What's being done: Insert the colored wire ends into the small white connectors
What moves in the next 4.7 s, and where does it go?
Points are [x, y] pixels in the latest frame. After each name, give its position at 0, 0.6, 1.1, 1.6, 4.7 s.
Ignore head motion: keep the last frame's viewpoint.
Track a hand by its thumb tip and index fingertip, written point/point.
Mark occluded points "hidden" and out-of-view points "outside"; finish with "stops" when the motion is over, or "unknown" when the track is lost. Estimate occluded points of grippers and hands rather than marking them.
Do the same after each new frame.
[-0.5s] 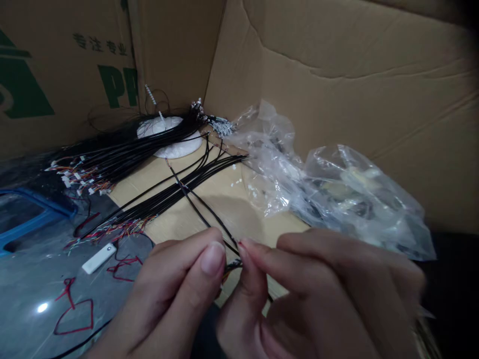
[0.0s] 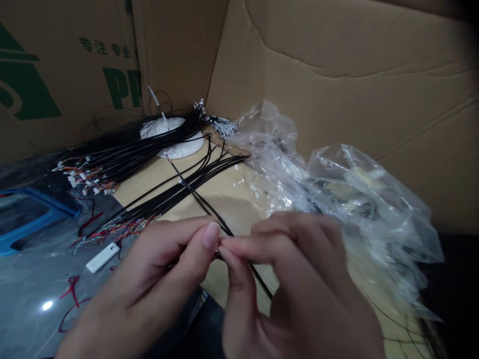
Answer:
black cable with colored wires and white connector: [219, 254] [222, 270] [222, 264] [213, 260] [208, 292]
left hand: [218, 232]/[224, 273] [219, 259]/[199, 282] [215, 244]/[178, 288] [219, 235]/[190, 289] [215, 258]/[179, 330]
right hand: [232, 236]/[224, 255] [215, 252]/[223, 256] [219, 258]/[210, 268] [220, 247]/[218, 267] unknown

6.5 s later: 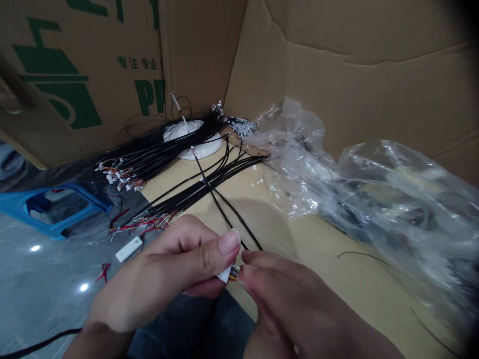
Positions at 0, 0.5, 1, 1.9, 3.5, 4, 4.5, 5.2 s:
black cable with colored wires and white connector: [234, 273] [230, 269] [230, 267] [229, 269] [213, 264] [213, 265] [215, 256] [189, 289]
left hand: [244, 232]/[196, 288] [224, 241]/[218, 270] [224, 227]/[215, 272] [198, 243]/[202, 278] [186, 249]/[216, 232] [182, 252]/[221, 240] [216, 234]/[221, 245] [193, 270]/[193, 287]

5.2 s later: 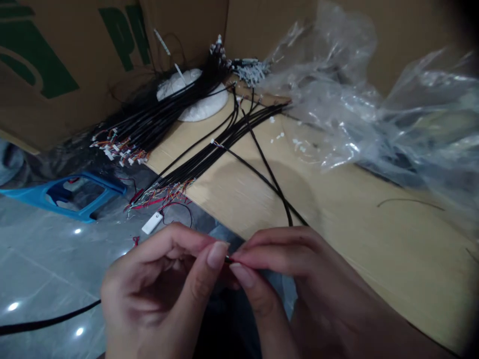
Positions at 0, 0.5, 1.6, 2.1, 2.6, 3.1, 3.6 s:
black cable with colored wires and white connector: [229, 260] [259, 303] hidden hidden [269, 353] [264, 342] [271, 346]
left hand: [229, 238]/[234, 258] [254, 269]/[268, 291] [278, 303]/outside unknown
right hand: [233, 258]/[227, 271] [252, 289]/[250, 297] unknown

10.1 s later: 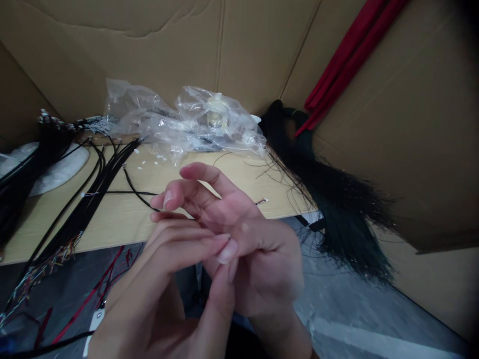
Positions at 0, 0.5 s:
left hand: [247, 258]/[238, 246] [230, 248]/[236, 253]

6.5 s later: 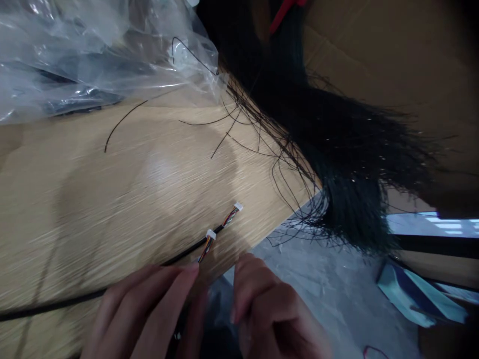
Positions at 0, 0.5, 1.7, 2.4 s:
left hand: [179, 294]/[197, 271] [177, 297]/[203, 258] [180, 300]/[207, 261] unknown
right hand: [258, 305]/[248, 341] [210, 292]/[217, 315] [224, 315]/[228, 340] [251, 307]/[243, 330]

